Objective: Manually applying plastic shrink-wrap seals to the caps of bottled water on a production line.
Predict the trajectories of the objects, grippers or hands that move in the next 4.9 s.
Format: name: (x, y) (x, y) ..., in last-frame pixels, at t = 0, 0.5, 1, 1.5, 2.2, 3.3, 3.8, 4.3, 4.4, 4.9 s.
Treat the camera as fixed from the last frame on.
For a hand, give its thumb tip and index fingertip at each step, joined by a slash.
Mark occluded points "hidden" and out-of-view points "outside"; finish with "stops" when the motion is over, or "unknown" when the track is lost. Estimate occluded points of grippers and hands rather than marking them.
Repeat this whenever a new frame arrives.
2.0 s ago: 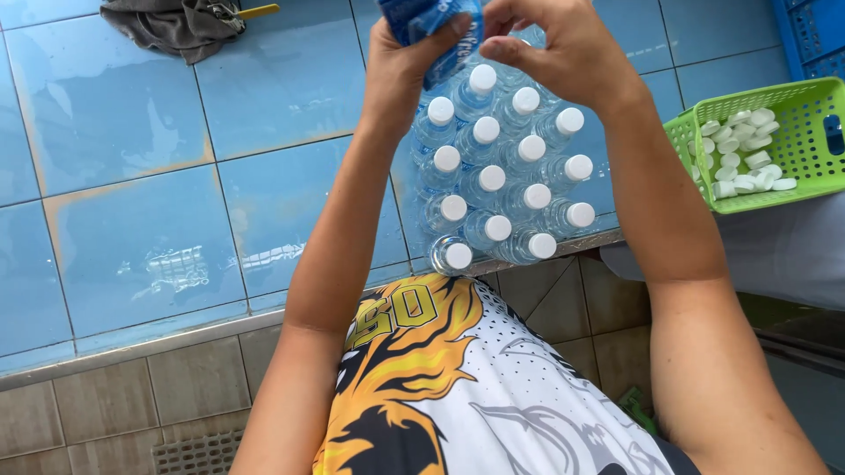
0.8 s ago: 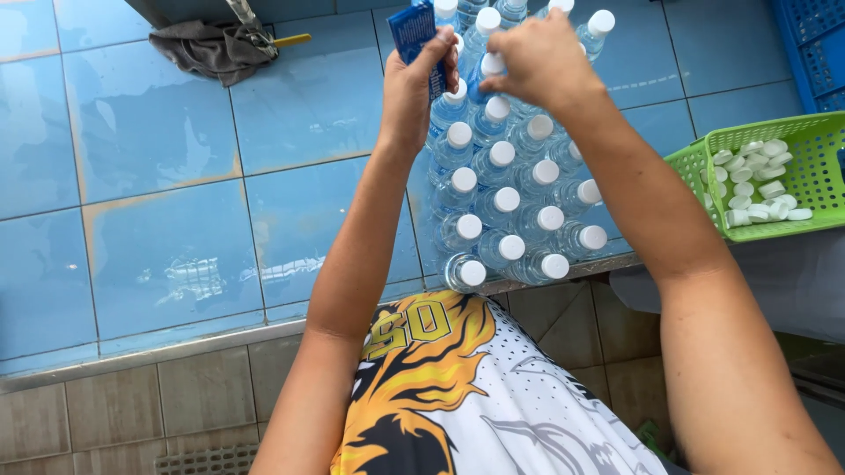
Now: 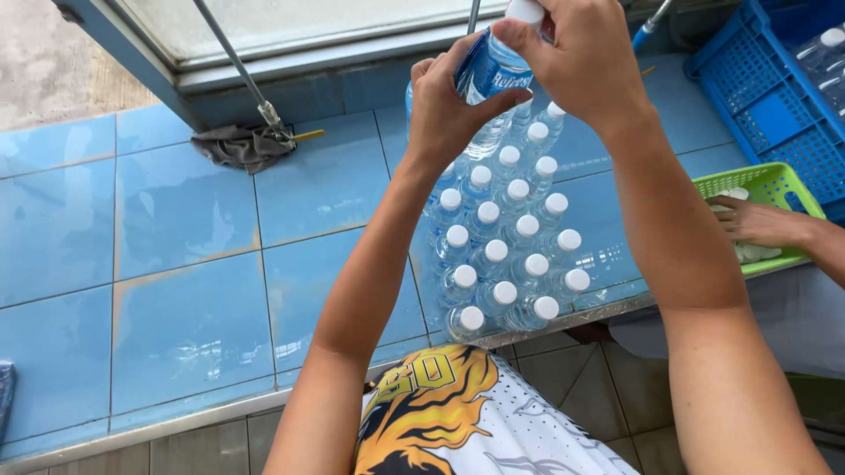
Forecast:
stack of blue plastic labels: (467, 66) (463, 60) (403, 107) (417, 101) (403, 111) (455, 32) (451, 50) (388, 76) (375, 74) (405, 66)
clear water bottle with white cap: (499, 77) (504, 78) (481, 122) (467, 150) stops
clear water bottle with white cap: (462, 119) (462, 119) (462, 119) (462, 119) (462, 119) (495, 54) (494, 75) (469, 103) (463, 118) (461, 121)
blue plastic sleeve label: (503, 74) (512, 59) hidden hidden hidden hidden hidden hidden hidden hidden
blue plastic sleeve label: hidden hidden hidden (447, 119) (472, 110) (504, 31) (503, 49) (470, 102) (462, 123) hidden
blue plastic sleeve label: hidden hidden hidden hidden hidden hidden hidden hidden (410, 90) (438, 78)
left hand: (526, 99)/(488, 47) (513, 102)/(496, 68) (400, 89)/(405, 83) (446, 107)/(446, 107) (407, 95)/(425, 97) (515, 69)/outside (501, 87)/(489, 51) (396, 64)/(409, 54) (404, 75)/(403, 69) (425, 62)/(428, 61)

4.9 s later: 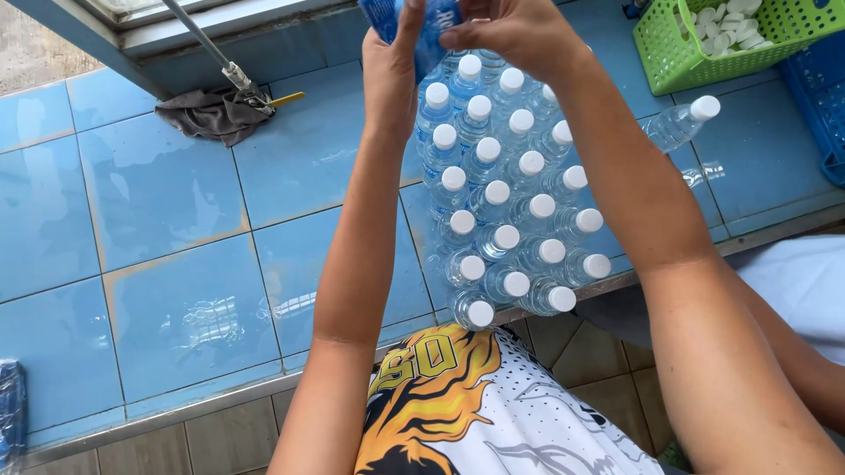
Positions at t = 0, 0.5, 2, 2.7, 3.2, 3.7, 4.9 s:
stack of blue plastic labels: (389, 18) (374, 51) outside (323, 45) (387, 47) (384, 61) (469, 10)
clear water bottle with white cap: (448, 41) (448, 41) (471, 21) (448, 45) stops
clear water bottle with white cap: hidden hidden hidden hidden (487, 59) (487, 59) (524, 43)
blue plastic sleeve label: (433, 32) hidden outside (447, 51) hidden hidden hidden
blue plastic sleeve label: hidden hidden hidden (365, 53) (444, 17) (493, 44) (537, 8)
left hand: (414, 14)/(419, 7) (380, 33)/(405, 23) outside (360, 39)/(359, 28) (381, 24)/(410, 17) (399, 42)/(418, 49) (549, 71)/outside

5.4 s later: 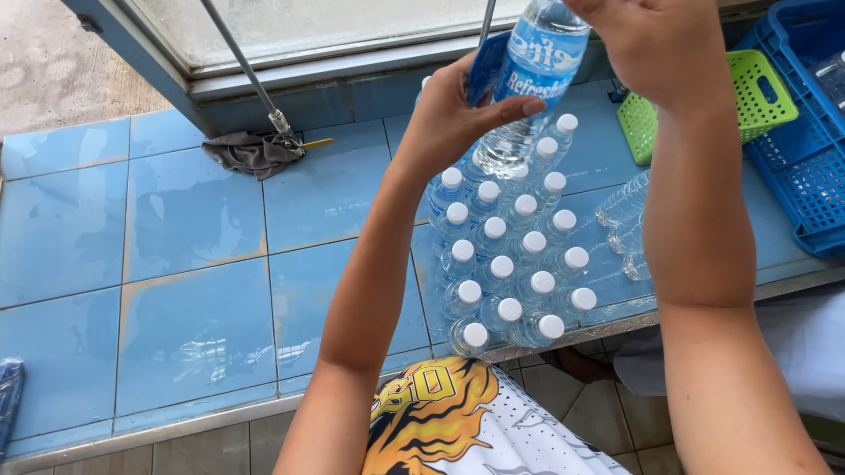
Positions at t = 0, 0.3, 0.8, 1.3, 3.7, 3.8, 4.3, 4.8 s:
stack of blue plastic labels: (486, 69) (435, 99) (406, 97) (428, 100) (458, 85) (430, 95) (410, 101) (462, 109)
clear water bottle with white cap: (532, 87) (511, 102) (494, 114) hidden hidden hidden (498, 115) (498, 115)
clear water bottle with white cap: (506, 141) (506, 141) (506, 141) hidden (529, 113) (525, 119) (508, 147) hidden
blue plastic sleeve label: (541, 66) (513, 97) (492, 121) hidden hidden hidden hidden hidden
blue plastic sleeve label: hidden hidden (435, 113) (456, 108) (541, 96) (535, 107) (506, 151) hidden
blue plastic sleeve label: hidden hidden hidden hidden hidden hidden (441, 122) (496, 116)
left hand: (537, 108)/(496, 107) (437, 80)/(467, 83) (436, 97)/(433, 93) (455, 101)/(455, 98) (488, 108)/(490, 82) (456, 92)/(471, 86) (442, 107)/(445, 102) (497, 119)/(488, 126)

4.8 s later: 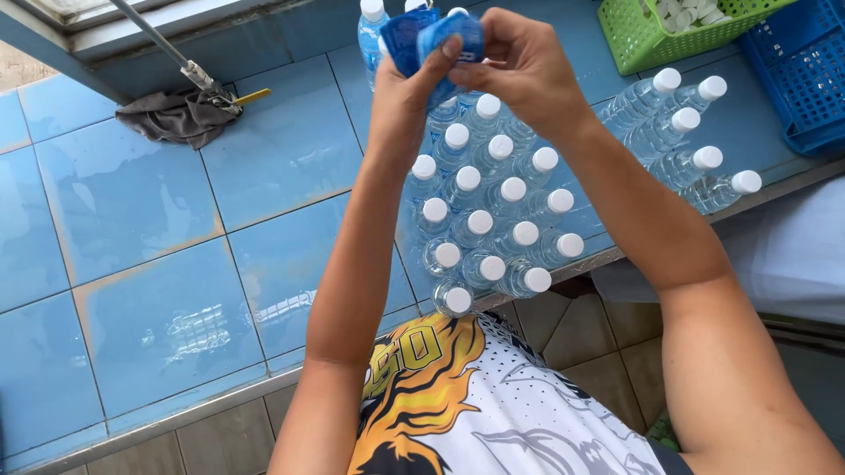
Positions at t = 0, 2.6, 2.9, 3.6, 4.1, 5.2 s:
stack of blue plastic labels: (407, 40) (462, 67) (383, 101) (437, 105) (443, 119) (483, 117)
clear water bottle with white cap: (482, 117) (512, 78) (506, 89) (496, 111) (490, 124) (490, 124)
clear water bottle with white cap: (494, 158) (494, 158) (494, 158) (494, 158) (494, 158) (520, 106)
blue plastic sleeve label: (452, 45) (529, 54) hidden hidden hidden hidden
blue plastic sleeve label: hidden hidden hidden (491, 110) (496, 156) (527, 115)
left hand: (453, 50)/(444, 58) (510, 93)/(485, 32) (392, 84)/(416, 77) (440, 89)/(471, 85) (468, 105)/(483, 117) (559, 154)/(509, 69)

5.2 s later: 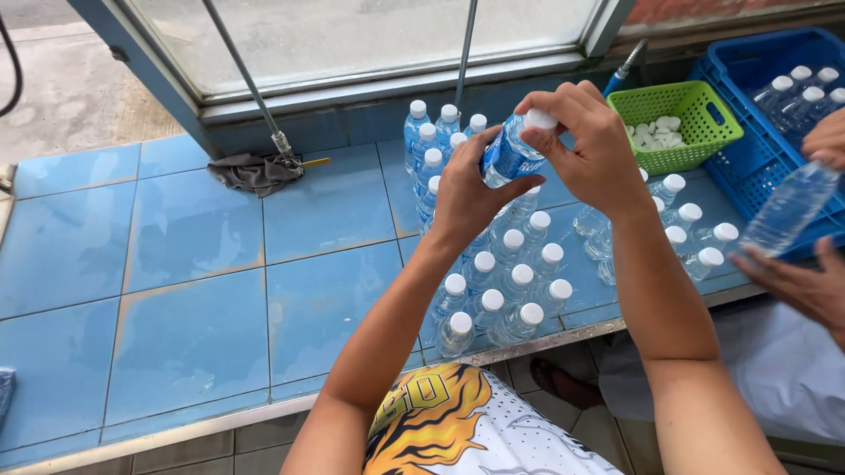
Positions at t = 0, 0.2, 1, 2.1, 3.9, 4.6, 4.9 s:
stack of blue plastic labels: (486, 158) (479, 158) (451, 155) (449, 209) (411, 194) hidden hidden
clear water bottle with white cap: (512, 153) (520, 148) (533, 171) (502, 211) hidden hidden hidden
clear water bottle with white cap: (507, 249) (507, 249) (507, 249) (507, 249) (514, 225) (521, 241) (525, 250)
blue plastic sleeve label: (515, 153) (524, 144) (538, 167) hidden hidden hidden hidden
blue plastic sleeve label: hidden hidden hidden hidden hidden (499, 242) (538, 247)
left hand: (539, 186)/(505, 130) (536, 178)/(515, 119) (468, 152)/(482, 140) (455, 191)/(472, 200) (413, 181)/(439, 190) (512, 234)/(519, 224) (494, 243)/(505, 224)
right hand: (522, 132)/(522, 111) (542, 119)/(532, 95) (548, 145)/(543, 127) (537, 223)/(526, 211) (540, 202)/(538, 190) (504, 256)/(512, 243) (549, 258)/(554, 247)

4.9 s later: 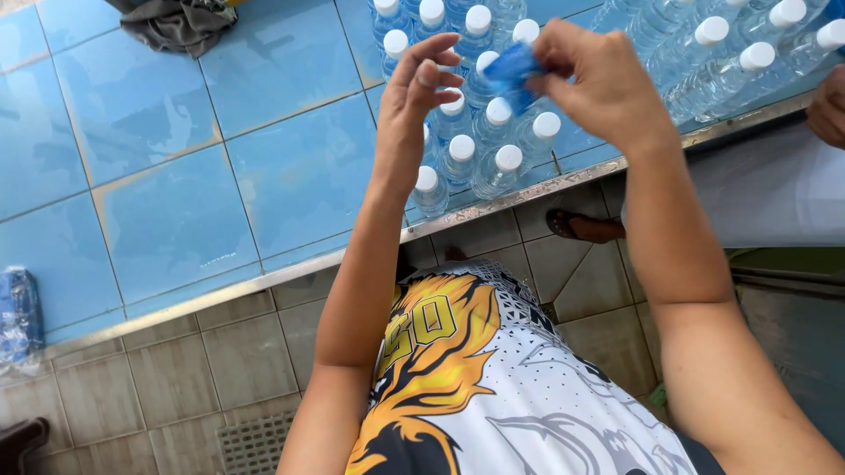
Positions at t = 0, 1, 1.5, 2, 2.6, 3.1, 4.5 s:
clear water bottle with white cap: (491, 127) (515, 66) (547, 48) hidden hidden hidden hidden
blue plastic sleeve label: (514, 74) (506, 81) (542, 68) hidden hidden hidden hidden
left hand: (433, 71)/(457, 43) (557, 96)/(508, 14) (573, 114)/(545, 25) (516, 122)/(491, 0) (271, 302)/(273, 295) (22, 382)/(15, 370) (166, 331)/(153, 313)
right hand: (529, 88)/(533, 71) (501, 66)/(512, 32) (587, 4)/(601, 1) unknown

